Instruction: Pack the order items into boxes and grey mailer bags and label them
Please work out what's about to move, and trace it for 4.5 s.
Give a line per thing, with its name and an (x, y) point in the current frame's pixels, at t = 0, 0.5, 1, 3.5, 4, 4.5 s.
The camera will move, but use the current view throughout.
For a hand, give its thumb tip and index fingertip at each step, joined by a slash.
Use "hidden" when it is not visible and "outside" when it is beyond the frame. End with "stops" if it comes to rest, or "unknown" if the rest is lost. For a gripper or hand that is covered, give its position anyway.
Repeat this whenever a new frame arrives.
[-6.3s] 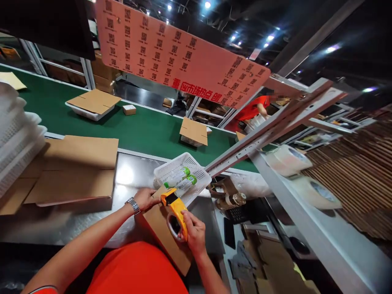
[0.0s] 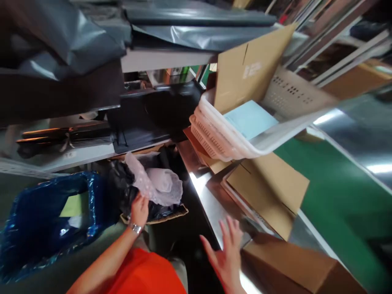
large bubble wrap sheet: (154, 183) (182, 185) (165, 212) hidden outside outside
left hand: (145, 196)/(151, 194) (144, 191)/(139, 178) (144, 188)/(138, 193) unknown

